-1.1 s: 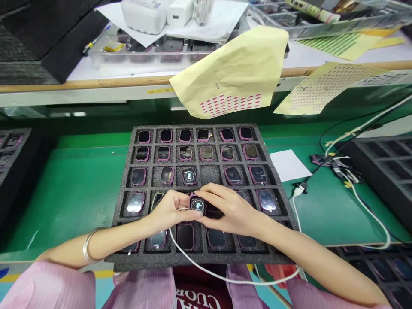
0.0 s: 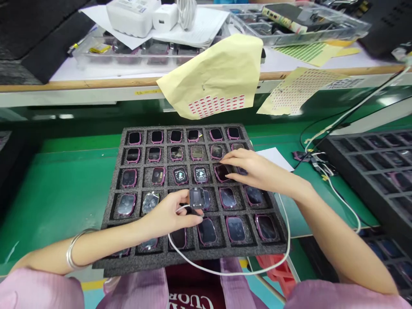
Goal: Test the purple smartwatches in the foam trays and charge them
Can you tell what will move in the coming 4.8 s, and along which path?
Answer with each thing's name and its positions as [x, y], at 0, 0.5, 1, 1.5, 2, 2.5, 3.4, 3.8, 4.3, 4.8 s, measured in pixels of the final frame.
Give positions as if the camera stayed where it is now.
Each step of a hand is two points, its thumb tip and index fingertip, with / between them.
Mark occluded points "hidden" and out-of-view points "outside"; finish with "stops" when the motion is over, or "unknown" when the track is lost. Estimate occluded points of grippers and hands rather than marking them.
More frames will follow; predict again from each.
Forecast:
black charging dock with white cable: [197, 198] [205, 200] [200, 206] hidden hidden hidden [209, 206] [212, 209] [204, 213] hidden
purple smartwatch: [223, 173] [222, 199] [208, 206] [208, 209] [209, 209] [209, 210] [225, 176] stops
purple smartwatch: [245, 172] [245, 172] [245, 172] [245, 172] [245, 172] [245, 172] [249, 173] [255, 173] [212, 208] [211, 216]
left hand: [205, 219]/[204, 207] [216, 224]/[214, 206] [216, 215]/[214, 212] [218, 218]/[209, 218] [220, 217]/[209, 219] [220, 218]/[209, 221] [219, 226]/[217, 215] [221, 235]/[219, 220] [221, 225]/[221, 214] [222, 228]/[216, 225]
right hand: [222, 177]/[214, 167] [217, 209]/[214, 184] [207, 214]/[202, 198] [206, 221]/[203, 201] [206, 221]/[204, 200] [207, 221]/[204, 200] [244, 177]/[239, 167] [244, 183]/[245, 167] [213, 220]/[205, 201] [212, 231]/[207, 205]

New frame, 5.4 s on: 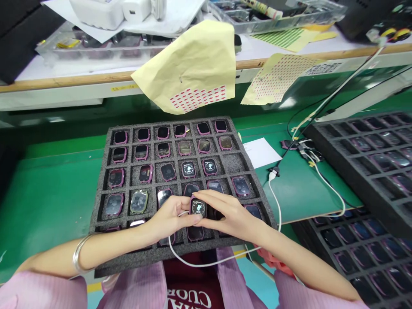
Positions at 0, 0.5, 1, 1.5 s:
purple smartwatch: [198, 209] [199, 207] [219, 194] [238, 163]
left hand: [207, 217]/[203, 216] [207, 217]/[205, 215] [212, 233]/[210, 214] [209, 227]/[208, 217]
right hand: [200, 222]/[194, 195] [200, 222]/[193, 195] [218, 199]/[213, 178] [250, 188]/[240, 177]

